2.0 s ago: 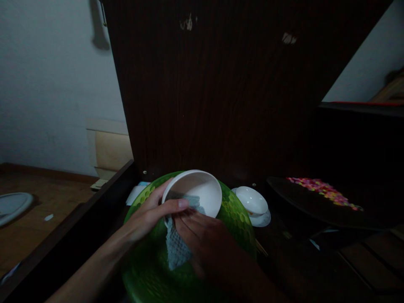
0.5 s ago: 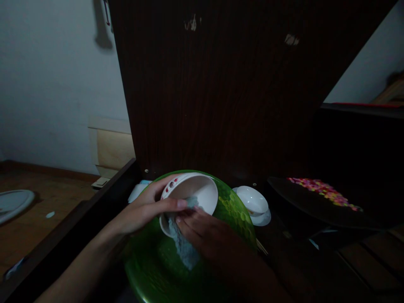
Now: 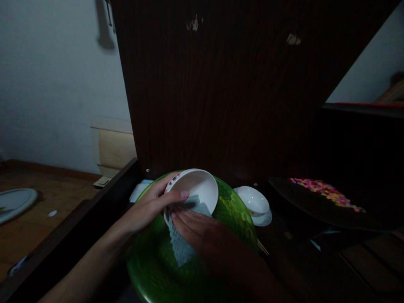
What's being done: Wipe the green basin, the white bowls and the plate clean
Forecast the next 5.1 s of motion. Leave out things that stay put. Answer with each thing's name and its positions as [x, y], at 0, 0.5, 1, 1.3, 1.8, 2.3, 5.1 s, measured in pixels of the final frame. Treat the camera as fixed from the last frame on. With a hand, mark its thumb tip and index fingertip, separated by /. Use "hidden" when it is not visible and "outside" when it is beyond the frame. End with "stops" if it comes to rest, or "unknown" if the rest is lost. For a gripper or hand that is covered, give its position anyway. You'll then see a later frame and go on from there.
white bowl with small red markings: [192, 196] [185, 201] [190, 198] [187, 193] [188, 194] [189, 197] [193, 201]
light blue cleaning cloth: [184, 233] [197, 211] [195, 226] [222, 206] [223, 204] [218, 208] [188, 222]
left hand: [188, 190]/[192, 175] [190, 194]/[193, 179] [189, 188]/[192, 177] [187, 185]/[189, 173] [185, 186]/[188, 174] [188, 187]/[190, 176] [187, 185]/[191, 192]
right hand: [193, 240]/[169, 222] [192, 219]/[184, 208] [206, 233]/[184, 218] [228, 206]/[217, 213] [230, 203]/[222, 212] [225, 206]/[217, 215] [191, 216]/[175, 211]

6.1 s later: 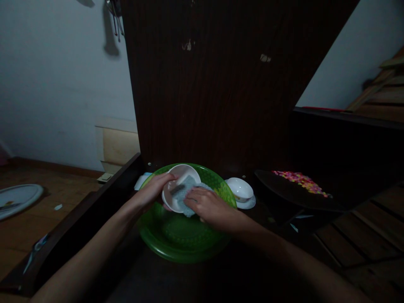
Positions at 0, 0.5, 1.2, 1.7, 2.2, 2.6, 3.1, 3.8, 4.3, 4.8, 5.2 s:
white bowl with small red markings: [181, 187] [173, 176] [188, 187] [189, 190] [187, 192] [186, 193] [187, 195] [189, 197] [189, 196] [188, 201] [188, 201]
white bowl with pink flower: [240, 189] [240, 189] [240, 189] [240, 189] [240, 189] [240, 189] [240, 189] [240, 189] [238, 190] [242, 188] [244, 168]
light blue cleaning cloth: [188, 194] [217, 196] [215, 202] [213, 205] [211, 205] [210, 206] [210, 208] [261, 198] [254, 210] [255, 207] [257, 193]
left hand: [178, 178]/[180, 181] [171, 169]/[175, 168] [183, 184]/[183, 184] [186, 186]/[183, 184] unknown
right hand: [193, 208]/[182, 205] [211, 175]/[216, 187] [206, 183]/[203, 182] [200, 190]/[202, 187] unknown

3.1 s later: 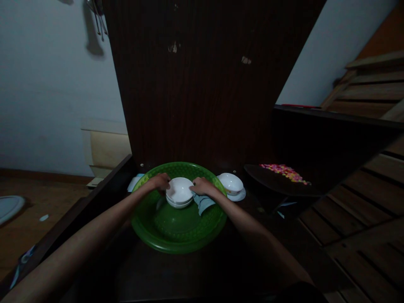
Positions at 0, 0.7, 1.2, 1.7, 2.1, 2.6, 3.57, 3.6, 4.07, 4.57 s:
white bowl with pink flower: [230, 184] [230, 184] [230, 184] [233, 182] [233, 162] [193, 176] [178, 176] [178, 175] [187, 180] [188, 186]
light blue cleaning cloth: [204, 203] [250, 189] [244, 201] [245, 198] [246, 185] [219, 200] [211, 186] [212, 183] [194, 177] [190, 177]
left hand: [174, 190]/[172, 187] [173, 192]/[171, 189] [173, 191]/[171, 189] [173, 176]/[174, 172] [189, 177]/[191, 176] unknown
right hand: [188, 189]/[191, 185] [244, 171]/[241, 171] [238, 186]/[239, 188] [244, 182]/[242, 183] [247, 165]/[244, 163] [208, 175]/[203, 172] [211, 176]/[212, 181] [212, 174]/[212, 178] [194, 170]/[193, 177] [190, 186]/[187, 188]

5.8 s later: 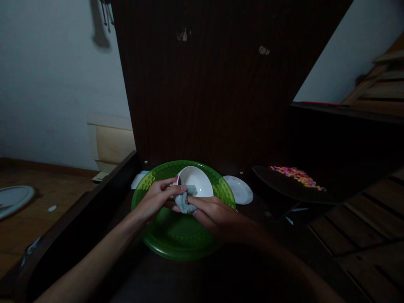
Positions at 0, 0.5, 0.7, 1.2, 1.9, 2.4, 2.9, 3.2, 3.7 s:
white bowl with pink flower: [194, 187] [186, 201] [187, 205] [189, 193] [191, 183] [189, 179] [189, 180] [189, 177] [189, 172]
light blue cleaning cloth: [186, 200] [195, 200] [192, 194] [194, 192] [189, 184] [193, 173] [194, 174] [190, 173] [191, 170]
left hand: [188, 188]/[188, 187] [178, 198]/[181, 198] [179, 198]/[176, 203] [181, 194]/[185, 187] [185, 188]/[186, 182] [188, 183]/[189, 178] [184, 182]/[187, 173] [185, 177]/[185, 177] [185, 177]/[185, 172]
right hand: [193, 212]/[183, 213] [201, 215]/[190, 217] [198, 204]/[186, 200] [198, 209]/[192, 206] [195, 202]/[186, 215] [191, 188]/[176, 189] [201, 193]/[184, 186] [191, 190]/[176, 193] [197, 179]/[188, 178]

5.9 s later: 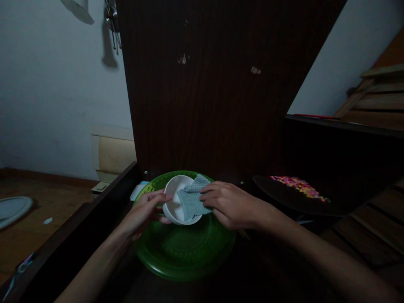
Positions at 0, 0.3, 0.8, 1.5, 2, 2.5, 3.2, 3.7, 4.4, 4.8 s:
white bowl with pink flower: [183, 200] [187, 198] [188, 205] [193, 193] [194, 208] [190, 187] [192, 202] [193, 208] [195, 210] [193, 222]
light blue cleaning cloth: [194, 198] [193, 195] [195, 199] [201, 193] [203, 201] [199, 192] [206, 202] [205, 200] [198, 195] [197, 205]
left hand: [175, 198]/[174, 199] [181, 199]/[180, 192] [185, 210]/[184, 200] [186, 196]/[182, 179] [181, 212]/[191, 194] [190, 199]/[181, 174] [184, 205]/[188, 201] [186, 197]/[188, 204] [188, 199]/[190, 205] [183, 210]/[183, 213]
right hand: [211, 206]/[205, 211] [195, 191]/[199, 185] [192, 193]/[195, 189] [201, 183]/[203, 184] [195, 192]/[199, 180] [198, 181]/[201, 183] [197, 197]/[198, 179] [198, 190]/[197, 175] [196, 196]/[198, 182] [194, 208]/[199, 197]

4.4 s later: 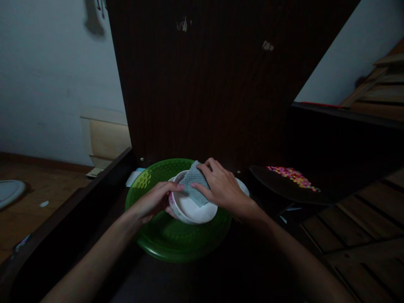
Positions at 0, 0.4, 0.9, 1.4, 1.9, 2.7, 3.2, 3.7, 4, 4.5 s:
white bowl with pink flower: [193, 199] [190, 209] [188, 182] [185, 193] [186, 178] [187, 179] [185, 194] [184, 180] [185, 189] [191, 195]
light blue cleaning cloth: [196, 183] [194, 193] [199, 176] [194, 184] [197, 175] [198, 175] [196, 191] [198, 181] [199, 190] [202, 188]
left hand: [185, 187]/[187, 193] [180, 198]/[180, 201] [183, 187]/[182, 171] [175, 204]/[183, 171] [179, 190]/[175, 160] [176, 179]/[178, 160] [168, 196]/[185, 178] [183, 190]/[175, 166] [174, 198]/[181, 172] [181, 195]/[187, 177]
right hand: [194, 184]/[196, 170] [191, 196]/[196, 185] [197, 173]/[198, 173] [193, 184]/[194, 178] [195, 172]/[198, 171] [195, 173]/[200, 172] [193, 186]/[199, 178] [199, 174]/[206, 173] [196, 182]/[204, 174] [195, 176]/[200, 170]

